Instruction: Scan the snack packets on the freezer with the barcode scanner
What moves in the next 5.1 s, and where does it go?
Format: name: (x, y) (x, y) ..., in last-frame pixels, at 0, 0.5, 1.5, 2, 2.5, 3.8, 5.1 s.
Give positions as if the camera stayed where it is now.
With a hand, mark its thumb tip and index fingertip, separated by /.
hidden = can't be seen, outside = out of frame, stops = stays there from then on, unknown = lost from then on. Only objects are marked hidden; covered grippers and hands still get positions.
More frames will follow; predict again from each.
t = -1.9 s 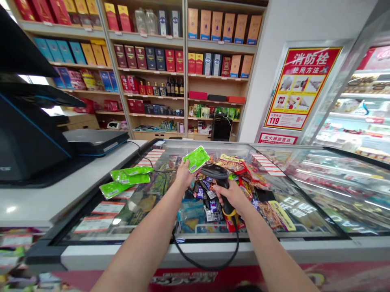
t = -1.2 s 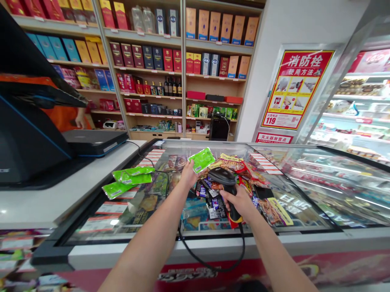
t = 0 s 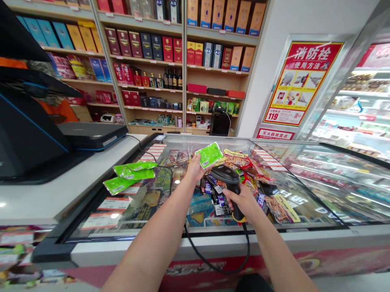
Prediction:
black corded barcode scanner: (232, 184) (235, 181) (227, 172) (226, 172) (224, 173) (210, 176) (259, 178)
green snack packet: (210, 155) (210, 156) (201, 153) (200, 152) (199, 154) (132, 178) (132, 190)
left hand: (200, 152)/(202, 150) (200, 152)/(201, 150) (189, 151)/(191, 149) (189, 150)/(191, 149) (190, 151)/(191, 150) (125, 173)/(125, 170) (205, 153)/(203, 152)
right hand: (221, 189)/(227, 192) (225, 187)/(230, 188) (219, 176)/(221, 178) (219, 177)/(221, 178) (217, 179)/(220, 179) (201, 181)/(202, 181) (248, 179)/(249, 180)

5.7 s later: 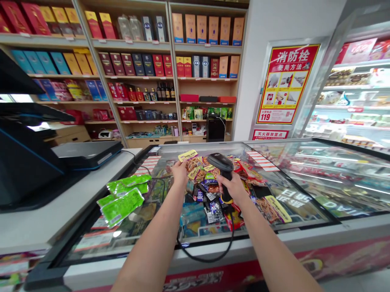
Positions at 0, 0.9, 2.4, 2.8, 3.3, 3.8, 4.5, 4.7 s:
black corded barcode scanner: (224, 170) (229, 182) (172, 202) (165, 205) (212, 189) (247, 184) (230, 183) (231, 184)
clear snack packet with yellow header: (191, 161) (198, 167) (121, 190) (117, 216) stops
clear snack packet with yellow header: hidden hidden hidden hidden hidden (217, 164) (199, 164) (199, 164)
left hand: (187, 160)/(186, 160) (193, 162)/(192, 162) (118, 189)/(121, 186) (114, 202)/(113, 187) (193, 172)/(192, 174) (211, 166)/(209, 164) (194, 162)/(193, 161) (195, 163)/(193, 161)
right hand: (215, 176)/(220, 180) (221, 186)/(225, 188) (160, 211)/(169, 208) (153, 217)/(160, 212) (202, 195)/(204, 192) (238, 186)/(239, 186) (222, 188)/(225, 188) (222, 190)/(226, 190)

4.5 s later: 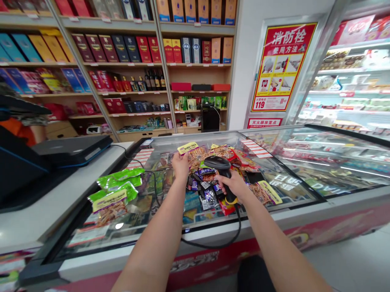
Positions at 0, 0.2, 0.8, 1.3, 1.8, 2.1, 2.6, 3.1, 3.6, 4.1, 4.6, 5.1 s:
black corded barcode scanner: (223, 171) (223, 172) (227, 173) (227, 172) (212, 176) (189, 182) (176, 187) (201, 178) (239, 171) (240, 173) (227, 174) (223, 174)
clear snack packet with yellow header: (192, 154) (192, 154) (194, 154) (192, 154) (170, 156) (133, 172) (113, 197) (104, 198) stops
green snack packet: (214, 166) (214, 166) (214, 166) (214, 166) (214, 166) (214, 166) (214, 166) (214, 166) (212, 164) (207, 166) (199, 152) (199, 153)
left hand: (187, 153)/(186, 151) (188, 153)/(186, 151) (188, 152)/(186, 151) (187, 152)/(186, 152) (165, 157)/(165, 158) (128, 172)/(128, 173) (102, 193)/(90, 188) (162, 168)/(158, 161) (207, 158)/(198, 160) (206, 162)/(202, 159) (193, 152)/(193, 153) (194, 152)/(193, 153)
right hand: (215, 176)/(218, 176) (215, 178)/(219, 178) (218, 178)/(223, 181) (218, 178)/(222, 179) (202, 182)/(205, 180) (179, 190)/(185, 187) (165, 197)/(173, 195) (191, 183)/(198, 186) (229, 175)/(236, 180) (231, 176)/(236, 181) (219, 181)/(224, 182) (215, 183)/(219, 182)

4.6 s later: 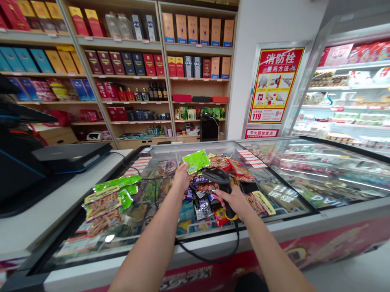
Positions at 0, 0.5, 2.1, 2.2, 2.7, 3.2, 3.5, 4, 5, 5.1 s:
black corded barcode scanner: (222, 183) (218, 183) (176, 193) (169, 195) (164, 199) (239, 169) (263, 166) (245, 173) (219, 178) (218, 179)
green snack packet: (196, 161) (196, 162) (135, 183) (125, 186) (127, 200) stops
left hand: (191, 161)/(190, 162) (191, 161)/(190, 162) (129, 181)/(129, 183) (119, 186)/(120, 189) (116, 194)/(114, 182) (182, 174)/(181, 173) (185, 173)/(183, 172) (184, 164)/(185, 168) (179, 163)/(181, 164) (180, 163)/(181, 164)
right hand: (214, 190)/(219, 192) (210, 192)/(215, 192) (166, 200)/(172, 200) (157, 203)/(164, 203) (152, 207)/(159, 206) (229, 171)/(232, 173) (251, 169)/(256, 174) (235, 176)/(239, 180) (211, 188)/(217, 185) (211, 188)/(217, 186)

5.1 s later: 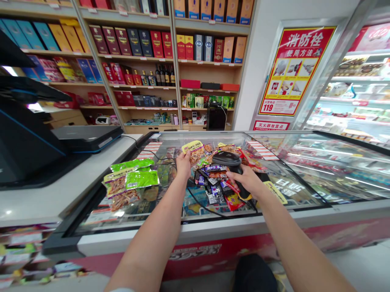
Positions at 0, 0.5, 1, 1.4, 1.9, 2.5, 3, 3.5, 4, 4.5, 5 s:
black corded barcode scanner: (233, 166) (233, 167) (229, 164) (203, 165) (184, 171) (238, 163) (289, 169) (259, 185) (246, 175) (229, 159) (227, 158)
clear snack packet with yellow header: (196, 152) (196, 152) (184, 150) (141, 156) (128, 170) stops
black and purple snack packet: (216, 169) (216, 169) (216, 169) (216, 169) (216, 169) (216, 169) (219, 164) (217, 166) (207, 157) (195, 146) (193, 145)
left hand: (191, 149)/(192, 151) (190, 149)/(191, 151) (179, 149)/(180, 148) (138, 156)/(140, 155) (124, 168)/(120, 160) (204, 167)/(203, 165) (213, 168)/(212, 166) (213, 169)/(206, 163) (202, 155)/(194, 153) (191, 148)/(187, 148) (189, 147)/(188, 147)
right hand: (225, 174)/(230, 173) (225, 174)/(230, 173) (221, 170)/(226, 171) (194, 173)/(201, 172) (175, 179)/(182, 178) (228, 164)/(227, 163) (280, 168)/(275, 166) (250, 185)/(251, 185) (236, 178)/(240, 182) (221, 163)/(225, 165) (220, 162)/(222, 163)

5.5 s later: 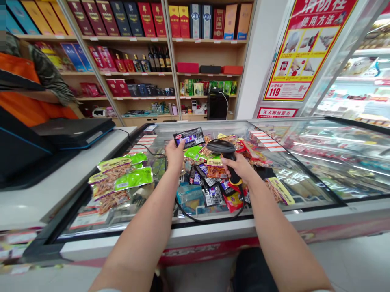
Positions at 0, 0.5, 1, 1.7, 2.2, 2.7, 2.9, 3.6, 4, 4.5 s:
black corded barcode scanner: (228, 155) (228, 155) (227, 156) (224, 154) (208, 156) (170, 169) (171, 167) (238, 150) (249, 153) (238, 152)
black and purple snack packet: (189, 138) (189, 139) (188, 141) (184, 141) (166, 145) (114, 168) (137, 195) stops
clear snack packet with yellow header: hidden hidden hidden hidden hidden (192, 144) (192, 144) (192, 144) (202, 143) (197, 142)
left hand: (184, 140)/(183, 139) (184, 141)/(184, 141) (183, 142)/(182, 142) (180, 143)/(180, 145) (163, 147)/(163, 149) (113, 168)/(108, 165) (114, 168)/(96, 159) (200, 147)/(195, 151) (211, 153)/(202, 146) (196, 141)/(190, 143)
right hand: (219, 161)/(223, 161) (220, 161)/(223, 162) (218, 162)/(222, 162) (215, 162)/(221, 160) (199, 164)/(208, 164) (162, 179)/(172, 175) (163, 178)/(173, 174) (228, 154)/(231, 155) (240, 156)/(243, 159) (229, 161)/(234, 161)

